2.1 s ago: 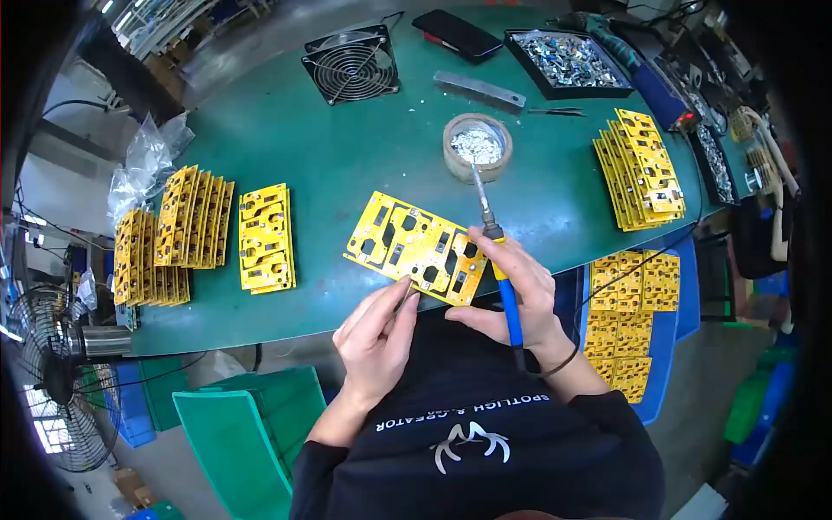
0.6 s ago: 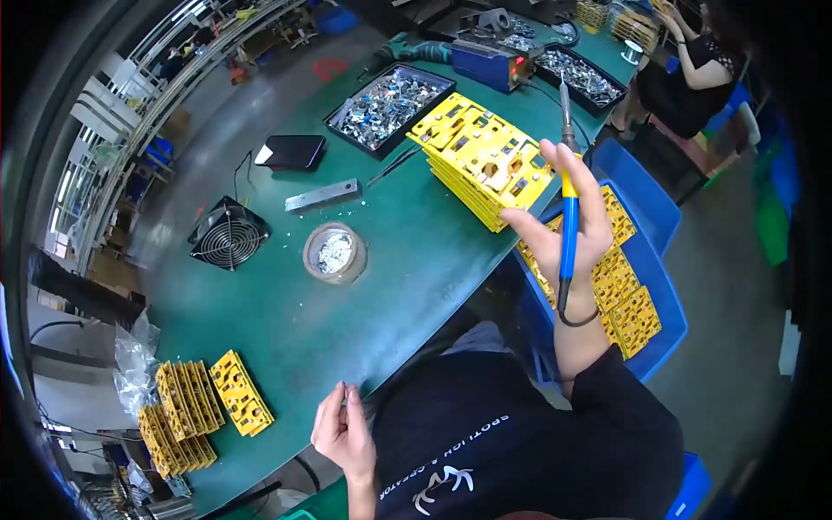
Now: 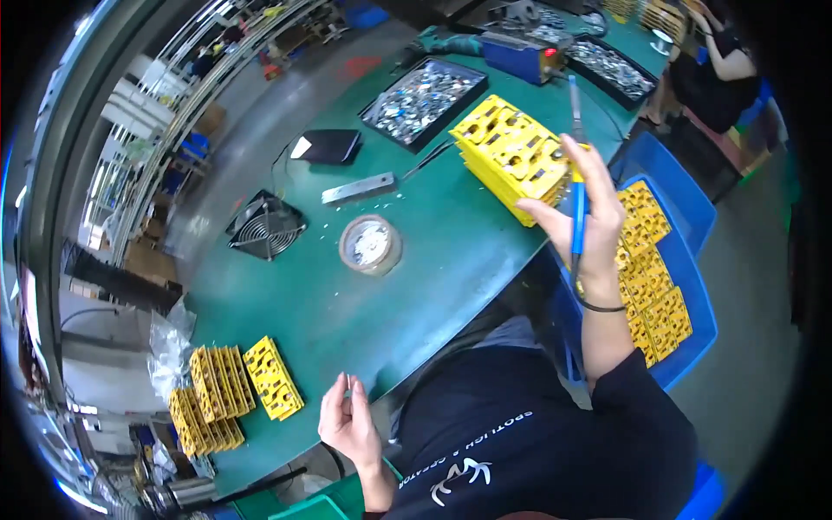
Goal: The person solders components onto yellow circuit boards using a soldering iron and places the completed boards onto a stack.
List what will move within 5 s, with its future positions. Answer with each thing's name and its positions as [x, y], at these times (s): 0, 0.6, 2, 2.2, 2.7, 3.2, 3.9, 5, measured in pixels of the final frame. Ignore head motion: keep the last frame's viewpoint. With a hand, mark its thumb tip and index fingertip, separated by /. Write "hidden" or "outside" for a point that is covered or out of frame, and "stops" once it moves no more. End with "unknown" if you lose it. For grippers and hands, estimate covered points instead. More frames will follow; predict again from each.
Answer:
blue and yellow soldering iron: [577, 182] [439, 294] [428, 354] [428, 343] [440, 330] [441, 358] [440, 358] [446, 332]
yellow circuit board: [273, 377] [273, 377] [376, 346] stops
left hand: [354, 385]/[339, 373] [311, 400]/[274, 406] [412, 400]/[384, 380] [392, 399]/[369, 383] [353, 384]/[351, 385] [371, 357]/[367, 354] [380, 356]/[374, 348] [379, 362]/[367, 342]
right hand: [522, 203]/[567, 142] [427, 298]/[411, 287] [410, 356]/[391, 340] [411, 344]/[393, 330] [418, 331]/[405, 308] [420, 365]/[410, 348] [416, 364]/[407, 349] [422, 335]/[411, 314]

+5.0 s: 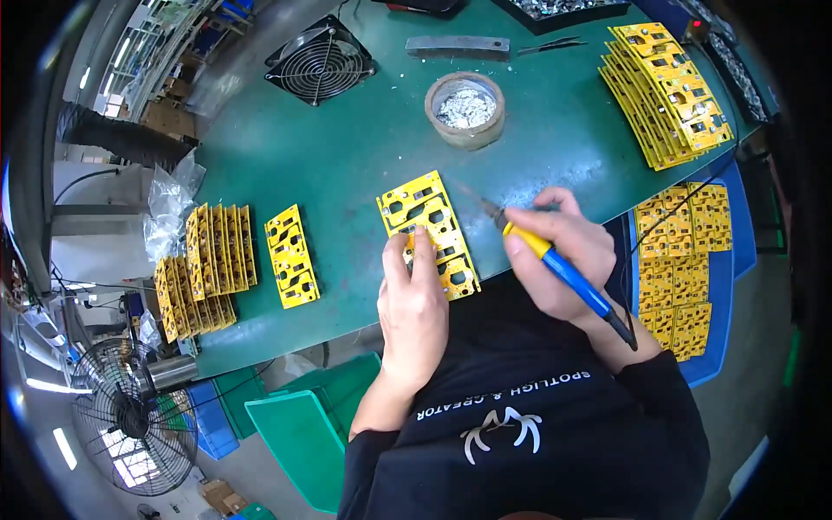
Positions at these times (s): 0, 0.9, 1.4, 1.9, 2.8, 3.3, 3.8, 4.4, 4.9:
blue and yellow soldering iron: [542, 250] [522, 310] [518, 308] [514, 310] [546, 287] [554, 281] [559, 248] [529, 331] [509, 346]
yellow circuit board: [428, 239] [409, 210] [410, 210] [411, 210] [422, 229] [429, 238] [432, 243] [424, 244] [426, 238]
left hand: [428, 258]/[422, 229] [427, 279]/[423, 272] [432, 275]/[427, 264] [428, 279]/[422, 257] [473, 278]/[471, 257] [386, 228]/[377, 211] [413, 279]/[400, 268] [400, 278]/[388, 268] [405, 272]/[390, 259]
right hand: [507, 242]/[508, 213] [494, 299]/[489, 288] [490, 299]/[485, 288] [487, 300]/[483, 288] [513, 273]/[513, 250] [521, 269]/[520, 247] [524, 234]/[525, 208] [531, 511]/[492, 354] outside/[462, 375]

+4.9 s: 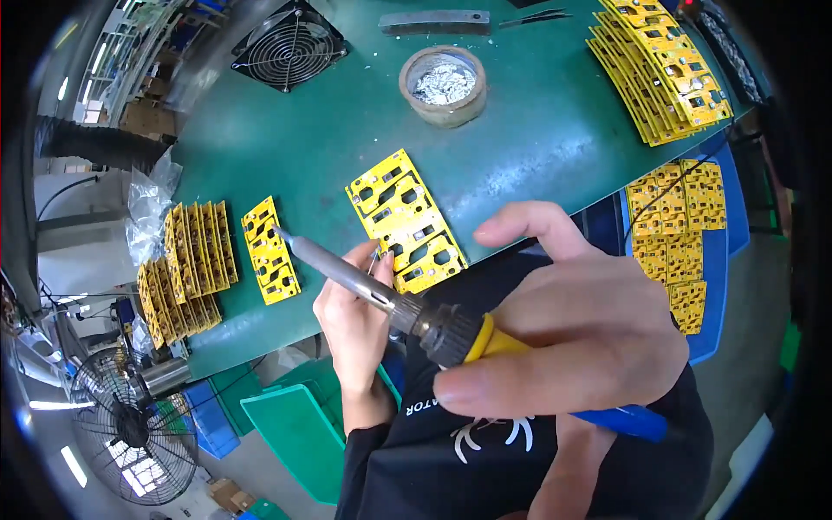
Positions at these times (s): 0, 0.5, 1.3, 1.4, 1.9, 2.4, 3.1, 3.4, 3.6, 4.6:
blue and yellow soldering iron: [494, 348] [550, 235] [539, 210] [529, 218] [504, 248] [497, 251] [505, 248] [509, 247] [528, 224] [514, 290]
yellow circuit board: [407, 224] [402, 222] [402, 221] [401, 221] [401, 220] [402, 220] [401, 219] [402, 219] [401, 218] [381, 195]
short piece of solder wire: [376, 260] [369, 253] [381, 241] [383, 240] hidden hidden hidden hidden hidden hidden
left hand: [387, 260]/[371, 248] [375, 251]/[369, 240] [398, 230]/[397, 220] [390, 233]/[389, 230] [399, 228]/[392, 219] [404, 228]/[399, 216] [404, 230]/[397, 211] [406, 234]/[396, 211] [405, 232]/[395, 208] [399, 265]/[393, 256]
right hand: outside/[440, 386] [500, 232]/[498, 185] [494, 203]/[500, 160] [489, 212]/[494, 167] [461, 251]/[461, 220] [457, 254]/[458, 229] unknown

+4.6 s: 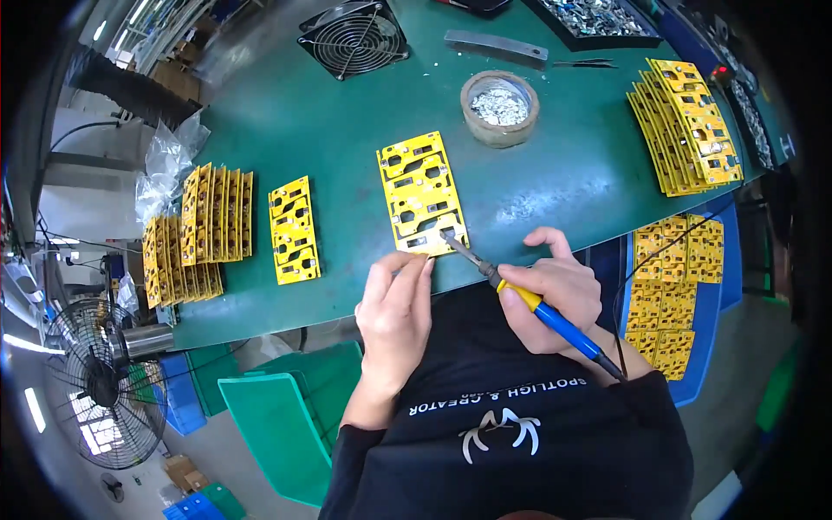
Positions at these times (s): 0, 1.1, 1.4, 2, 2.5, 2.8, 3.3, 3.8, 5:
blue and yellow soldering iron: [536, 304] [537, 301] [534, 300] [533, 298] [531, 300] [529, 299] [544, 292] [541, 292] [558, 277]
right hand: [508, 290]/[502, 274] [507, 287]/[503, 270] [501, 286]/[500, 270] [500, 286]/[498, 270] [504, 287]/[498, 273] [497, 286]/[495, 272] [515, 279]/[509, 263] [513, 281]/[507, 265] [522, 264]/[524, 241]

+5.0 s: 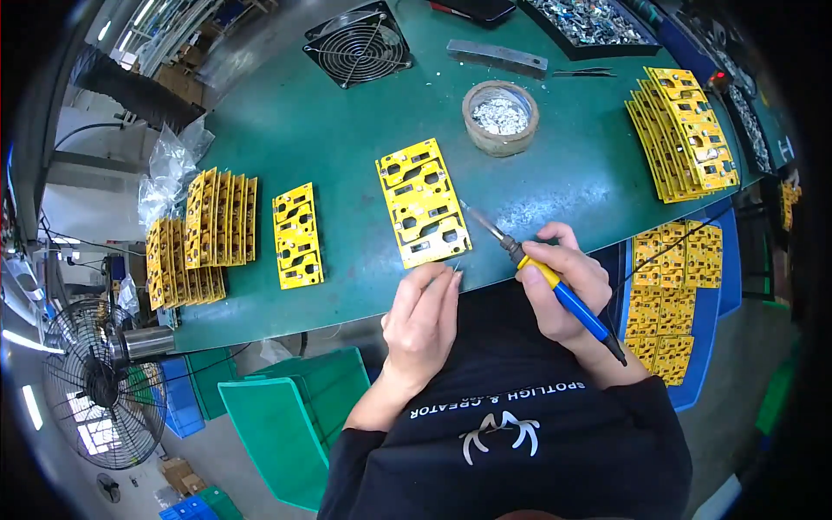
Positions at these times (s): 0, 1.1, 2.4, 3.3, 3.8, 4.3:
blue and yellow soldering iron: [556, 283] [540, 302] [530, 301] [574, 259] [572, 186] [577, 220]
yellow circuit board: [424, 203] [424, 203] [425, 201] [422, 199] [419, 203] [426, 228]
short piece of solder wire: [456, 269] [439, 259] hidden hidden hidden hidden
left hand: [454, 279]/[450, 272] [432, 269]/[427, 260] [436, 272]/[433, 249] [429, 274]/[436, 240] [428, 273]/[428, 248] [426, 299]/[417, 284]
right hand: [521, 271]/[523, 248] [505, 288]/[505, 276] [497, 290]/[496, 276] [542, 240]/[543, 222] [540, 175]/[547, 147] [543, 204]/[549, 178]

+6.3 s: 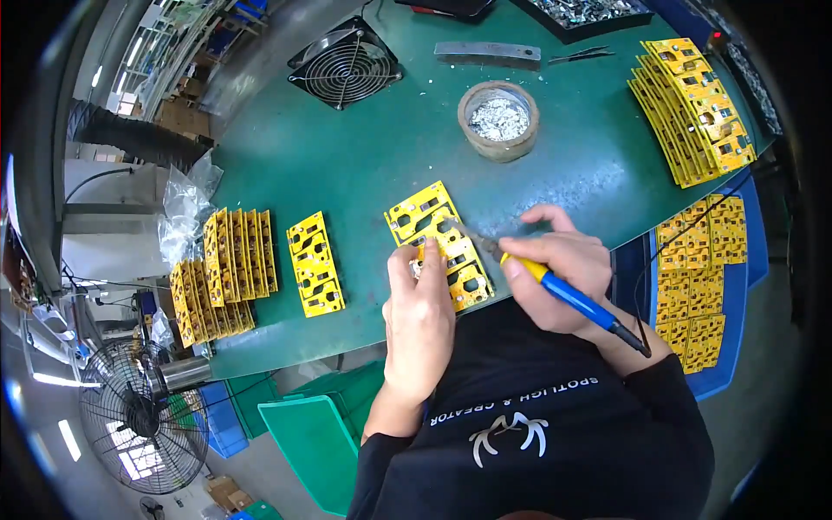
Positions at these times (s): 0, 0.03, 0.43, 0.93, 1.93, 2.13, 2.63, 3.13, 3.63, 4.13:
blue and yellow soldering iron: [545, 276] [549, 271] [576, 227] [570, 239] [554, 275] [546, 291] [539, 297] [519, 289] [512, 265] [712, 194]
yellow circuit board: [439, 248] [439, 249] [439, 251] [433, 254] [441, 253] [440, 253] [440, 253] [441, 253] [457, 238] [647, 103]
short piece of solder wire: hidden hidden hidden hidden [399, 281] hidden hidden hidden [459, 290] [440, 272]
left hand: [440, 266]/[433, 244] [440, 266]/[433, 245] [417, 259]/[417, 239] [437, 254]/[465, 222] [410, 281]/[397, 269] [414, 272]/[410, 267] [433, 269]/[430, 262] [407, 295]/[405, 290] [451, 300]/[451, 292] [430, 283]/[434, 282]
right hand: [506, 265]/[503, 249] [512, 261]/[509, 244] [544, 213]/[546, 186] [540, 225]/[542, 197] [519, 264]/[517, 242] [513, 281]/[509, 266] [504, 286]/[502, 273] [484, 289]/[482, 257] [485, 307]/[488, 232] [653, 204]/[715, 134]

